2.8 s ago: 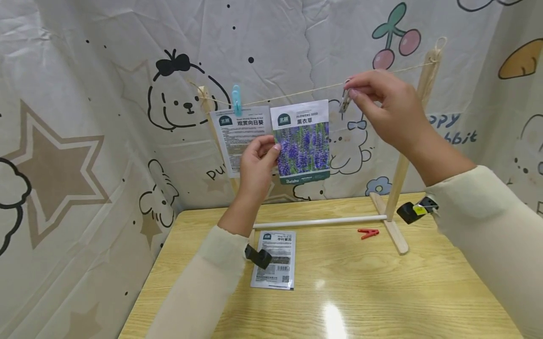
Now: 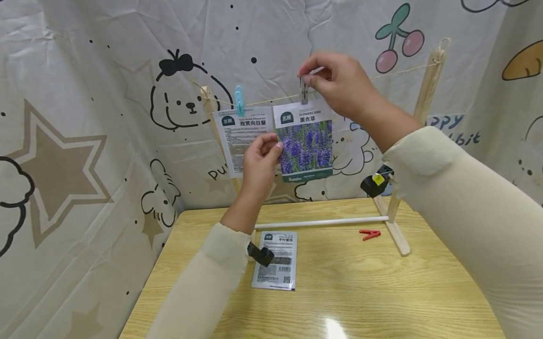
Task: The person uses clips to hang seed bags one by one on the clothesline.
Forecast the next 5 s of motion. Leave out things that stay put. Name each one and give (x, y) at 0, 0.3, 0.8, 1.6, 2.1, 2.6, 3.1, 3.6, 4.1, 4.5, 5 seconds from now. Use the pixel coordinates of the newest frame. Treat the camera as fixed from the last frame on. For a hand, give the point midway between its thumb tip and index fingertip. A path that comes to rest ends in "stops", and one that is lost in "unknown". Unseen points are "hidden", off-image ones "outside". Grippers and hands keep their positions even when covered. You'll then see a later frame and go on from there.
left hand: (280, 141) (281, 141) (281, 141) (281, 144) (280, 147) (278, 152) (278, 153) (276, 156) (275, 158) (274, 161) (273, 164)
right hand: (302, 80) (304, 81) (302, 84) (300, 90) (301, 90) (306, 85) (315, 88) (320, 95) (325, 104) (330, 113) (333, 124)

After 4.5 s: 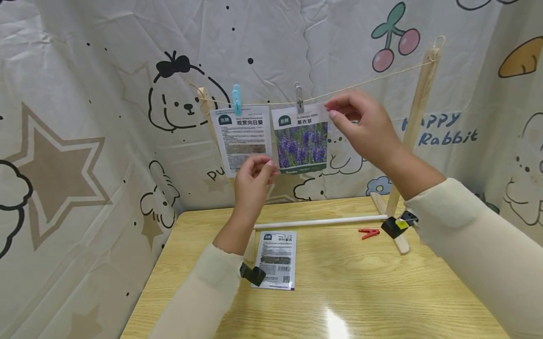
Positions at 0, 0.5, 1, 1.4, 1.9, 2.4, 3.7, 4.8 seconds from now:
left hand: (272, 161) (271, 164) (270, 167) (271, 169) (270, 171) (269, 176) (266, 186) (264, 201)
right hand: (326, 112) (330, 123) (337, 134) (339, 138) (341, 142) (343, 147) (346, 159) (349, 175)

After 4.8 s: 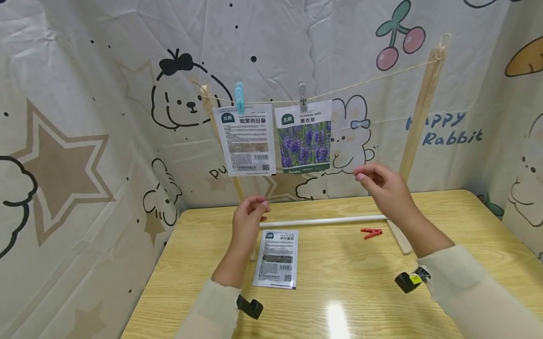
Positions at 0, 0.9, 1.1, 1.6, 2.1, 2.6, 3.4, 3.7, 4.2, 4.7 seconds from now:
left hand: (266, 199) (265, 208) (265, 210) (265, 214) (266, 220) (267, 225) (270, 235) (272, 237) (278, 242) (278, 246)
right hand: (352, 174) (355, 187) (355, 191) (356, 198) (356, 204) (356, 211) (361, 220) (363, 221) stops

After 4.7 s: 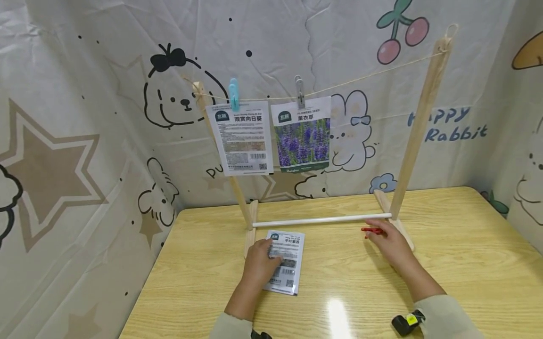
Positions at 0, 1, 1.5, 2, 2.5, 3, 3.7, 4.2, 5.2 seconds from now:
white perilla seed packet: (283, 262) (286, 265) (286, 265) (284, 267) (284, 266) (288, 269) (290, 265) (292, 260) (292, 244)
left hand: (276, 246) (274, 253) (274, 258) (273, 258) (272, 255) (274, 255) (277, 255) (278, 253) (279, 242)
right hand: (363, 224) (362, 231) (361, 233) (360, 234) (358, 235) (358, 236) (357, 236) (358, 233) (358, 227)

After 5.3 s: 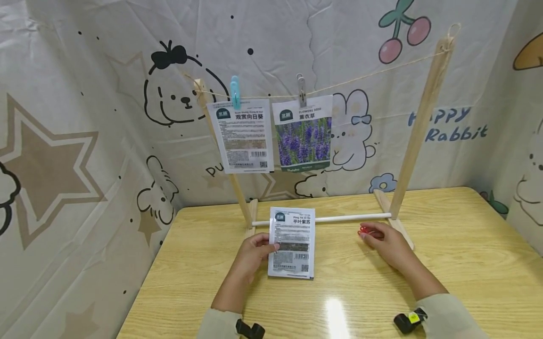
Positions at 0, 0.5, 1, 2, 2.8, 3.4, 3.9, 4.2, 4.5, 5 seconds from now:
white perilla seed packet: (292, 242) (292, 238) (290, 234) (292, 234) (292, 234) (295, 236) (299, 238) (298, 235) (298, 231) (300, 227)
red clip: (365, 230) (365, 237) (365, 236) (364, 234) (367, 229) (368, 228) (368, 226) (370, 225) (372, 224) (374, 222)
left hand: (278, 240) (279, 239) (277, 235) (278, 236) (278, 234) (280, 235) (283, 236) (283, 235) (283, 232) (285, 228)
right hand: (357, 226) (356, 228) (357, 228) (357, 226) (361, 221) (362, 219) (363, 218) (365, 217) stops

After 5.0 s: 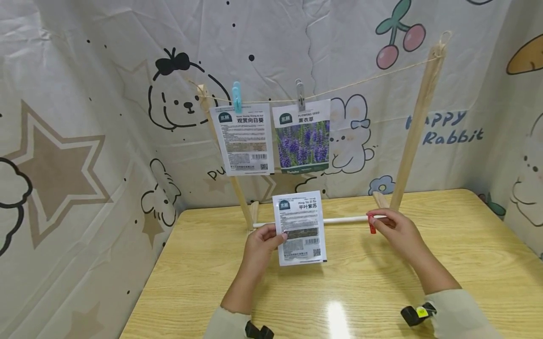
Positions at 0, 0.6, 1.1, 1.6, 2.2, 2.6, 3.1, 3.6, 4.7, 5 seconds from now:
white perilla seed packet: (300, 228) (304, 225) (308, 223) (308, 219) (314, 214) (314, 212) (315, 207) (317, 203) (325, 195) (326, 193)
red clip: (372, 223) (376, 220) (379, 217) (382, 214) (385, 212) (388, 210) (388, 210) (389, 206) (389, 194) (391, 190)
left hand: (285, 229) (288, 226) (292, 224) (293, 219) (296, 216) (297, 213) (296, 209) (298, 204) (306, 198) (307, 195)
right hand: (366, 215) (369, 210) (371, 208) (374, 204) (376, 201) (379, 200) (378, 199) (380, 197) (385, 186) (387, 184)

